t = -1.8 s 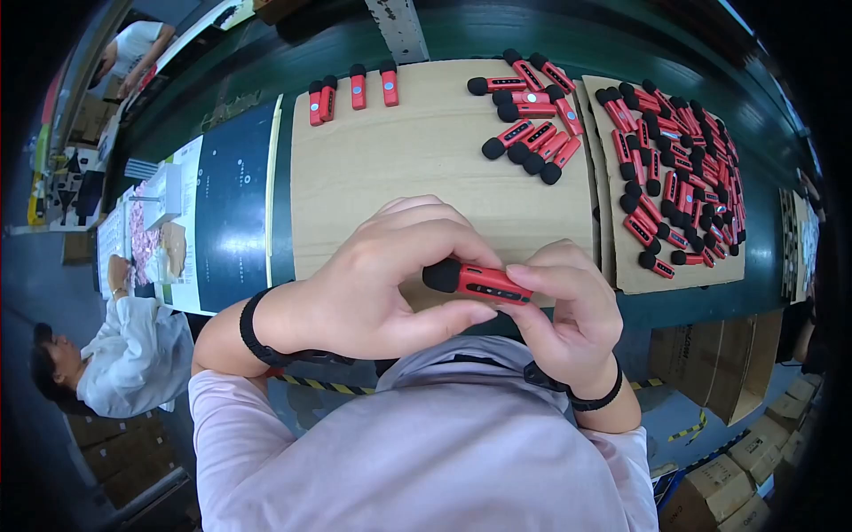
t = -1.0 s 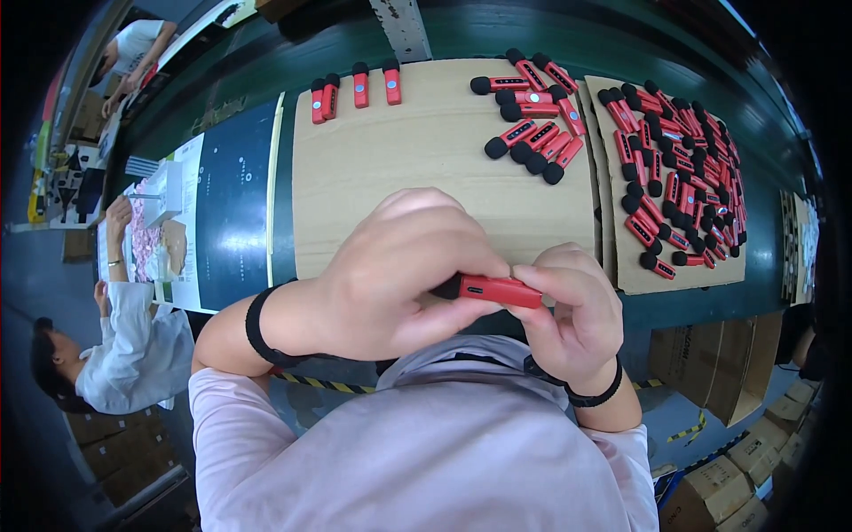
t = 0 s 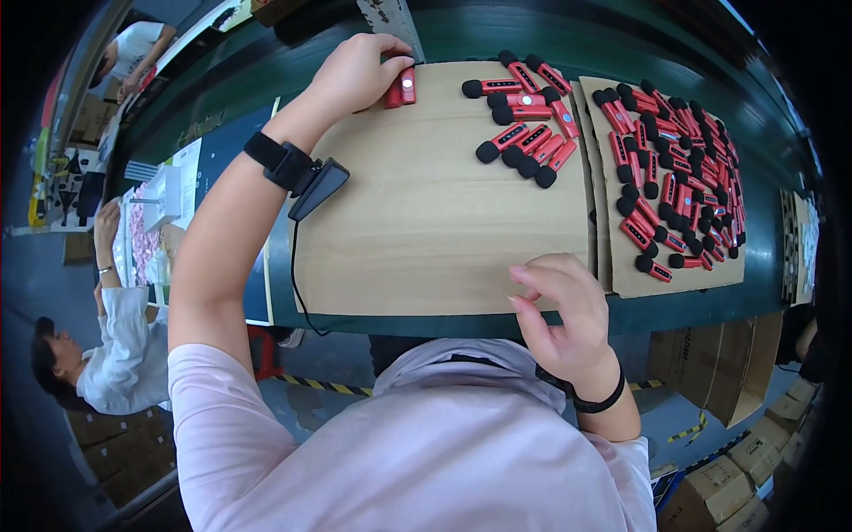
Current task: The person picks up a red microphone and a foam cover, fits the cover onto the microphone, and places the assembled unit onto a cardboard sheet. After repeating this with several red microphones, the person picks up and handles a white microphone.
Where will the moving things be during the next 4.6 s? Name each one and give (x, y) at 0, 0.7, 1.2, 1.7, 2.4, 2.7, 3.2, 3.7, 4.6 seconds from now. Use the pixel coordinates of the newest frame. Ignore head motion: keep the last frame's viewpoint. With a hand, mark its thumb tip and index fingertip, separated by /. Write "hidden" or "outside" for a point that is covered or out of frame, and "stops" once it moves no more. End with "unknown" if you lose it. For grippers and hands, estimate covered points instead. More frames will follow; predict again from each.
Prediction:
red microphone with black foam cover: (491, 88) (489, 80) (498, 258) (474, 303) (471, 301) (422, 278) (292, 165) (300, 162) (300, 162)
red microphone with black foam cover: (549, 74) (549, 74) (549, 74) (549, 74) (549, 74) (549, 74) (549, 74) (549, 74) (529, 59)
left hand: (404, 65)/(405, 55) (465, 84)/(460, 67) (443, 263)/(462, 224) (448, 305)/(473, 275) (442, 321)/(445, 274) (419, 278)/(415, 238) (302, 140)/(301, 126) (297, 143)/(292, 132) (482, 86)/(471, 78)
right hand: (518, 296)/(518, 270) (523, 298)/(522, 278) (523, 283)/(534, 244) (497, 318)/(509, 276) (488, 314)/(499, 281) (485, 310)/(506, 246) (536, 299)/(544, 260) (574, 261)/(571, 231) (507, 77)/(522, 51)

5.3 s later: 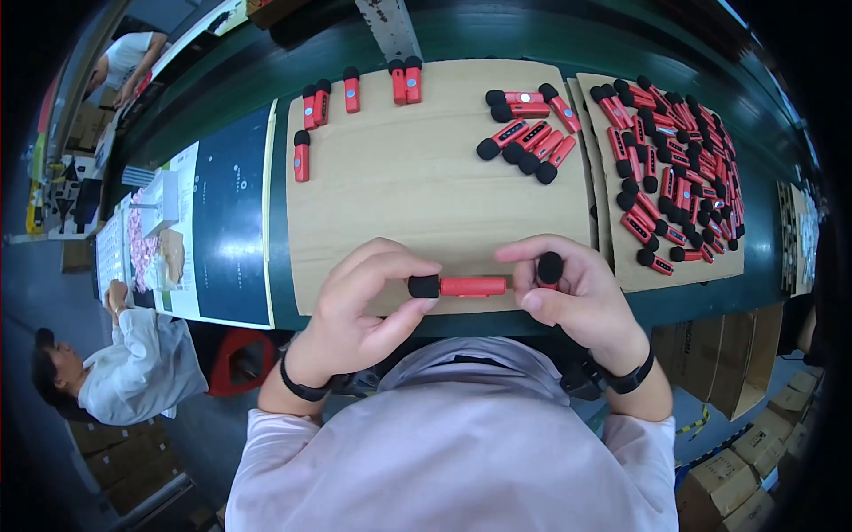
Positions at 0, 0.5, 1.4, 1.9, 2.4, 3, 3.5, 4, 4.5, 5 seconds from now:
red microphone with black foam cover: (458, 286) (461, 308) (457, 323) (437, 301) (318, 159) stops
red microphone with black foam cover: (549, 271) (534, 309) (521, 318) (509, 308) (521, 291) (496, 306) (467, 320) (466, 324) (447, 311) (371, 272)
left hand: (424, 300)/(436, 270) (443, 328)/(433, 293) (464, 340)/(451, 301) (433, 327)/(423, 278) (317, 149)/(310, 128) (358, 210)/(353, 176) (446, 336)/(447, 296) (447, 342)/(443, 306) (440, 324)/(428, 304) (270, 226)/(257, 221)
right hand: (515, 309)/(494, 264) (490, 326)/(493, 289) (479, 341)/(490, 300) (479, 325)/(487, 288) (515, 311)/(513, 266) (493, 317)/(498, 287) (469, 334)/(472, 293) (466, 332)/(472, 300) (479, 316)/(485, 287) (455, 257)/(439, 236)

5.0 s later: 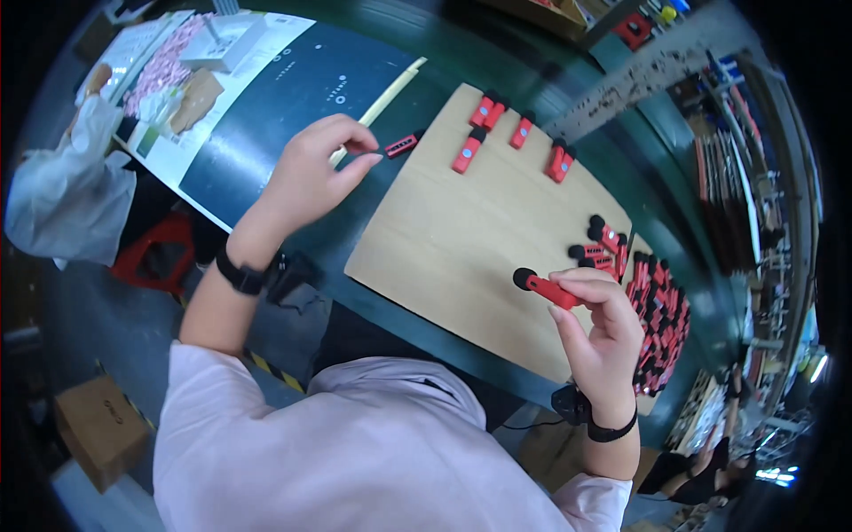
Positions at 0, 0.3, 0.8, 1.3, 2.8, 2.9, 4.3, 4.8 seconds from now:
red microphone with black foam cover: (403, 144) (411, 152) (412, 153) (460, 148) (484, 151) stops
red microphone with black foam cover: (546, 289) (509, 202) (498, 182) (499, 183) (507, 161) stops
red microphone with black foam cover: hidden hidden hidden hidden (605, 215) (607, 215) (575, 374) (566, 366)
red microphone with black foam cover: hidden hidden hidden hidden (608, 227) (609, 227) (599, 403) (590, 398)
left hand: (370, 156)/(366, 141) (408, 164)/(407, 141) (403, 162)/(407, 147) (456, 158)/(450, 146) (416, 275)/(422, 262) (422, 277)/(427, 265) (539, 383)/(556, 356) (533, 377)/(550, 351)
right hand: (550, 309)/(560, 289) (523, 223)/(526, 204) (506, 209)/(506, 187) (507, 215)/(507, 187) (600, 242)/(603, 219) (599, 242)/(603, 218) (552, 387)/(571, 363) (544, 380)/(562, 360)

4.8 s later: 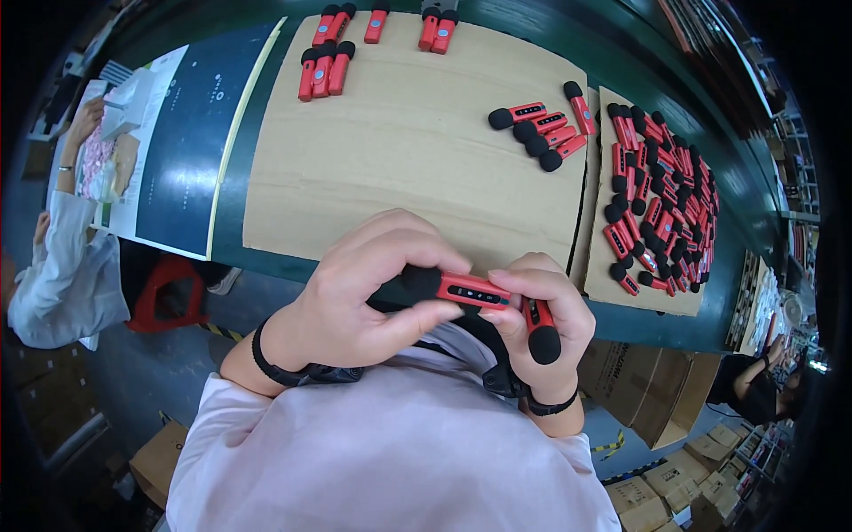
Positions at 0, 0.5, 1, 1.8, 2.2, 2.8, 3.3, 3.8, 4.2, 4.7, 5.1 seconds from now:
red microphone with black foam cover: (461, 289) (410, 237) (354, 55) (361, 55) stops
red microphone with black foam cover: (541, 329) (506, 282) (483, 293) (476, 287) (463, 292) (462, 295) (457, 290) (454, 296) (444, 294) (433, 290) (450, 267)
left hand: (450, 308)/(457, 266) (385, 249)/(399, 220) (340, 70)/(342, 56) (389, 206)/(399, 161) (421, 299)/(428, 258) (420, 305)/(425, 270) (423, 291)/(437, 254) (425, 300)/(445, 271) (428, 305)/(446, 273) (434, 287)/(450, 261) (422, 265)/(441, 237)
right hand: (475, 307)/(490, 274) (461, 281)/(480, 240) (466, 314)/(475, 275) (463, 300)/(474, 271) (444, 309)/(464, 269) (445, 309)/(468, 271) (457, 309)/(482, 269) (470, 320)/(467, 274) (500, 291)/(476, 267) (470, 266)/(454, 245) (515, 271)/(469, 242)

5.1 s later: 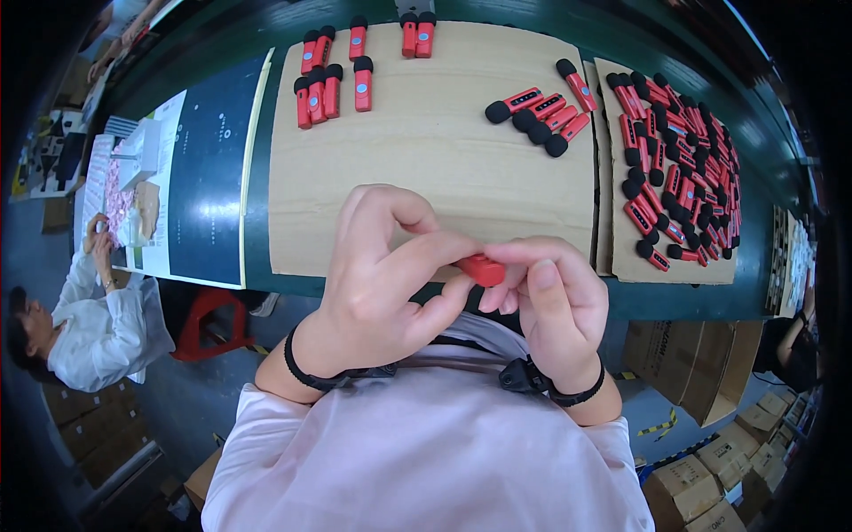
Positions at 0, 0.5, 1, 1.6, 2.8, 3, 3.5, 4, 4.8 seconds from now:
red microphone with black foam cover: (479, 269) (396, 131) (403, 96) (408, 86) stops
red microphone with black foam cover: (576, 86) (576, 86) (576, 86) (576, 86) (479, 272) (476, 279) (497, 294) (518, 305) (298, 179)
left hand: (453, 271)/(465, 245) (385, 143)/(386, 127) (394, 119)/(398, 99) (397, 171)/(412, 128) (459, 299)/(459, 255) (460, 297)/(463, 256) (492, 311)/(497, 275) (490, 309)/(514, 284) (294, 203)/(295, 182)
right hand: (534, 266)/(490, 245) (562, 288)/(546, 262) (577, 287)/(567, 277) (609, 114)/(609, 107) (490, 293)/(508, 258) (488, 296)/(500, 260) (511, 304)/(522, 277) (508, 323)/(523, 295) (496, 318)/(497, 290)

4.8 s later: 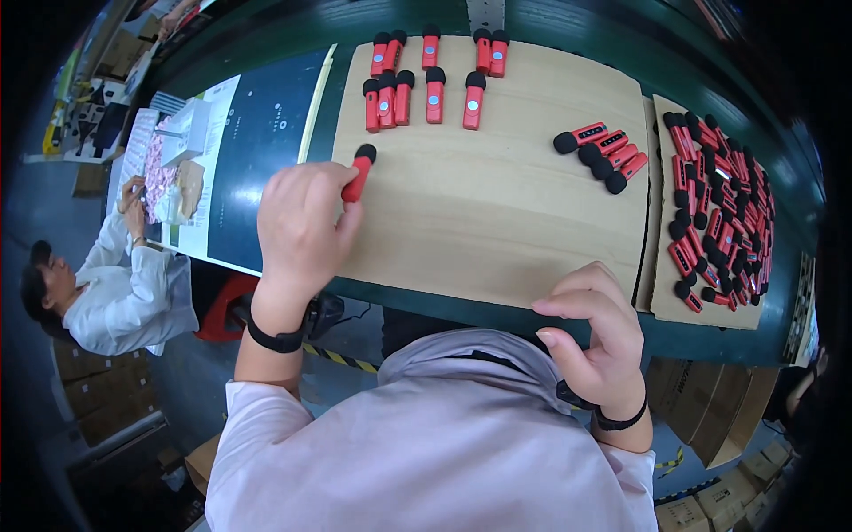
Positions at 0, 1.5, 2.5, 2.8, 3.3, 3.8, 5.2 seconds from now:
red microphone with black foam cover: (358, 174) (367, 152) stops
red microphone with black foam cover: (580, 137) (570, 134) (511, 280) (526, 283) (527, 292) (520, 291) (398, 144)
bunch of three red microphones with black foam covers: (614, 161) (600, 157) (612, 282) (603, 288) (599, 305) (591, 321) (574, 304)
left hand: (349, 197)/(354, 177) (359, 226)/(360, 194) (490, 293)/(498, 257) (505, 296)/(508, 259) (517, 315)/(512, 268) (520, 316)/(527, 270) (422, 222)/(425, 187)
right hand: (539, 333)/(545, 305) (622, 161)/(583, 123) (582, 292)/(572, 266) (596, 291)/(573, 276) (544, 323)/(557, 285) (534, 319)/(553, 285) (542, 309)/(563, 278)

